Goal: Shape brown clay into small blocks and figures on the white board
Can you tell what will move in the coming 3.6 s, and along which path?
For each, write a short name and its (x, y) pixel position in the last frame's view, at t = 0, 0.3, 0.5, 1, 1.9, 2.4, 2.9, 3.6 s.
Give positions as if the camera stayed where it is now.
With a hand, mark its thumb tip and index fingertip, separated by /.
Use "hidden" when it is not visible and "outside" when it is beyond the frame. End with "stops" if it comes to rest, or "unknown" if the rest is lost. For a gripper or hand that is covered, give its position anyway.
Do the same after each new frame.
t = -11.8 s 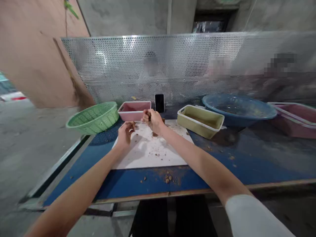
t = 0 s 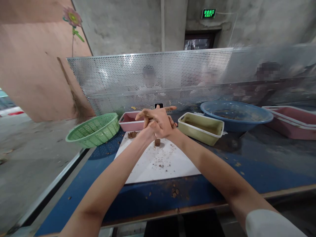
hand-sized lump of brown clay: hidden (161, 121) (159, 122) (155, 116) (197, 124) (196, 122) stops

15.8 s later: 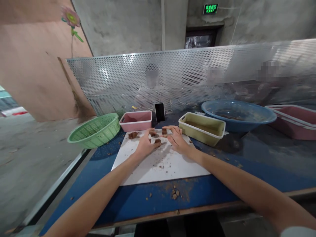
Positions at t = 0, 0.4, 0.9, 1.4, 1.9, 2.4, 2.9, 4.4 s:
hand-sized lump of brown clay: hidden hidden hidden hidden (142, 139) (147, 143) (148, 152) hidden
left hand: (161, 143)/(155, 130) (161, 145)/(157, 132) (161, 145)/(157, 132) (159, 143)/(156, 132) (146, 134)/(146, 130) (152, 147)/(151, 135) (153, 156)/(153, 139) (125, 137)/(122, 132)
right hand: (167, 137)/(160, 137) (164, 141)/(157, 142) (164, 140)/(158, 142) (166, 140)/(162, 145) (166, 139)/(161, 144) (166, 138)/(161, 143) (166, 139)/(161, 143) (128, 148)/(127, 143)

